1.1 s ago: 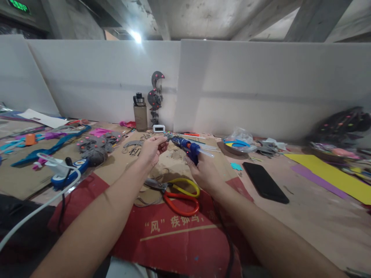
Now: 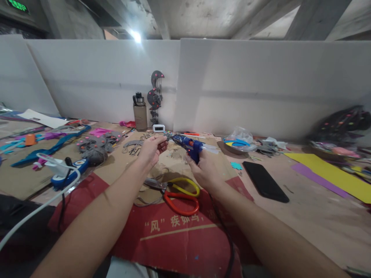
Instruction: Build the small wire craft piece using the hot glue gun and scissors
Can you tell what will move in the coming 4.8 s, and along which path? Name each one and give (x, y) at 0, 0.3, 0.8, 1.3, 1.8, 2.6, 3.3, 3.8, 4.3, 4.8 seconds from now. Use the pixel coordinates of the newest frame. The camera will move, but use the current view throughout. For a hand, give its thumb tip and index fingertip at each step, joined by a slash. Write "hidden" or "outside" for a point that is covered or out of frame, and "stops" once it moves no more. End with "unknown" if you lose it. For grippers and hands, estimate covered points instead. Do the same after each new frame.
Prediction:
blue hot glue gun: (192, 146) (191, 146) (193, 152) (190, 158) stops
small gray craft piece: (168, 135) (168, 136) (168, 135) (183, 146) (188, 153) (159, 129) (148, 123) (146, 125) (144, 125) (143, 125)
left hand: (167, 137)/(164, 138) (168, 138)/(165, 138) (168, 137)/(164, 137) (183, 146)/(178, 146) (188, 151)/(183, 152) (158, 130)/(157, 127) (147, 125)/(144, 125) (145, 126)/(143, 126) (144, 126)/(141, 126) (142, 126)/(140, 126)
right hand: (187, 155)/(186, 144) (186, 155)/(186, 144) (191, 157)/(192, 159) (195, 152)/(198, 160) (197, 146)/(198, 151) (195, 148)/(192, 151) (155, 161)/(153, 163) (151, 163)/(151, 164) (156, 150)/(155, 156) (153, 155)/(149, 154)

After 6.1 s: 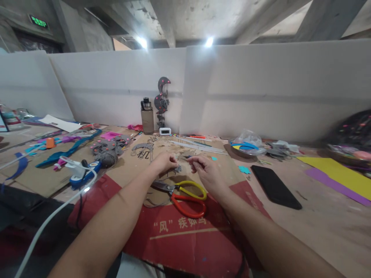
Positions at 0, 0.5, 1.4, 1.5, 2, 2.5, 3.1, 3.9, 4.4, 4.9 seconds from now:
small gray craft piece: (178, 168) (178, 168) hidden hidden hidden hidden (196, 156) (195, 155) (195, 154) hidden
left hand: (178, 165)/(177, 166) (178, 159)/(175, 160) (196, 159)/(196, 160) (196, 159)/(195, 160) (199, 158)/(194, 160) (202, 158)/(194, 161) (197, 152)/(197, 153) (200, 157)/(194, 162) (197, 153)/(195, 157) (200, 158)/(196, 159)
right hand: (194, 161)/(187, 162) (193, 161)/(191, 163) (195, 155)/(198, 159) (195, 156)/(199, 159) (197, 157)/(199, 158) (195, 155)/(196, 158) (200, 152)/(196, 156) (195, 156)/(194, 157) stops

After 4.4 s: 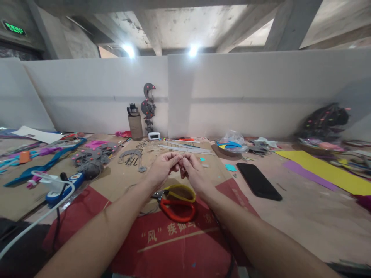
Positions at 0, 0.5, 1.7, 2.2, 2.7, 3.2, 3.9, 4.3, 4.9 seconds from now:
small gray craft piece: (181, 158) hidden hidden (180, 159) (181, 159) (175, 165) (166, 173) stops
left hand: (182, 156)/(181, 161) (186, 161)/(183, 162) (184, 159)/(182, 158) (181, 161)/(181, 157) (180, 155)/(180, 155) (183, 158)/(183, 157) (179, 156)/(175, 160) (168, 146)/(169, 145) (170, 167)/(167, 166)
right hand: (183, 157)/(182, 159) (183, 159)/(181, 162) (181, 161)/(180, 162) (180, 161)/(182, 164) (180, 160)/(184, 165) (184, 158)/(180, 161) (180, 160)/(175, 158) (181, 159)/(178, 152) (185, 166)/(179, 168)

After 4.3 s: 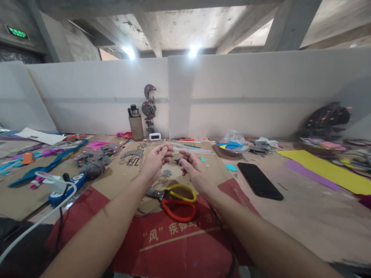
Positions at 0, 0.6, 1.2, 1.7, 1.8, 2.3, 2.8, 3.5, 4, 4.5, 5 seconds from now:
scissors with red and yellow handles: (170, 199) (170, 199) (170, 199) (170, 199) (170, 199) (168, 197) (170, 178) (179, 164) (207, 147) (190, 160) (186, 160)
small gray craft piece: (167, 173) (167, 173) (173, 164) (175, 155) (171, 152) (148, 137) (138, 139) (160, 155) (182, 171) (171, 155) (176, 156)
length of gray string: (146, 209) (146, 209) (146, 209) (146, 209) (146, 209) (146, 209) (146, 209) (166, 190) (162, 191) (163, 177) (168, 176)
left hand: (169, 147)/(170, 146) (170, 167)/(168, 167) (173, 165)/(172, 164) (175, 154)/(173, 152) (173, 152)/(171, 148) (148, 137)/(145, 134) (137, 138)/(134, 137) (179, 170)/(178, 169) (184, 177)/(185, 174) (174, 152)/(171, 151) (176, 153)/(173, 151)
right hand: (182, 160)/(179, 152) (186, 166)/(180, 168) (185, 158)/(185, 166) (181, 164)/(179, 168) (175, 179)/(176, 182) (181, 206)/(171, 187) (176, 188)/(164, 168) (179, 171)/(178, 156) (195, 151)/(198, 137) (184, 164)/(182, 151) (173, 162)/(180, 152)

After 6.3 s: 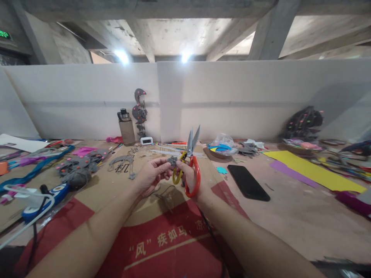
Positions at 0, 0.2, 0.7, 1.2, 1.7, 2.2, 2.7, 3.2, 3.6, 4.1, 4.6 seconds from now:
scissors with red and yellow handles: (189, 161) (188, 157) (188, 158) (186, 159) (186, 160) (189, 159) (182, 162) (180, 163) (184, 160) (189, 160) (173, 167)
small gray craft piece: (172, 161) (170, 161) (172, 162) (171, 162) (170, 163) (170, 162) (170, 161) (172, 162) (170, 162) (164, 157) (155, 155)
left hand: (171, 163)/(172, 164) (171, 163)/(169, 166) (172, 163)/(168, 167) (172, 164)/(168, 167) (171, 163)/(167, 165) (170, 162)/(167, 165) (172, 166)/(170, 167) (175, 167)/(169, 167) (173, 166)/(167, 167) (165, 160)/(162, 160) (156, 157)/(153, 156)
right hand: (177, 160)/(180, 155) (176, 160)/(179, 155) (176, 162)/(179, 155) (176, 158)/(176, 157) (177, 158)/(178, 158) (176, 161)/(183, 153) (171, 167)/(174, 153) (175, 167)/(173, 154) (173, 164)/(178, 153) (179, 160)/(181, 154) (166, 172)/(170, 158)

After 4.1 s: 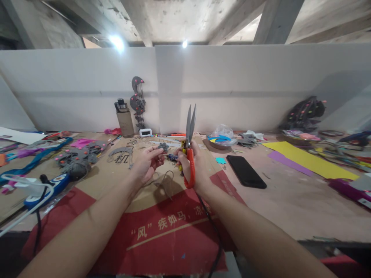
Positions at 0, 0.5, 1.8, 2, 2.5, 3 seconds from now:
scissors with red and yellow handles: (188, 150) (172, 157) (172, 160) (174, 158) (179, 154) (173, 158)
small gray craft piece: (163, 148) (154, 144) stops
left hand: (164, 150)/(161, 150) (155, 147)/(152, 146) (155, 152)/(150, 150) (156, 149)/(150, 148) (156, 146)/(153, 145) (156, 146)/(154, 146)
right hand: (178, 150)/(180, 144) (165, 162)/(169, 148) (164, 163)/(166, 154) (165, 160)/(167, 152) (168, 155)/(170, 147) (165, 160)/(165, 154)

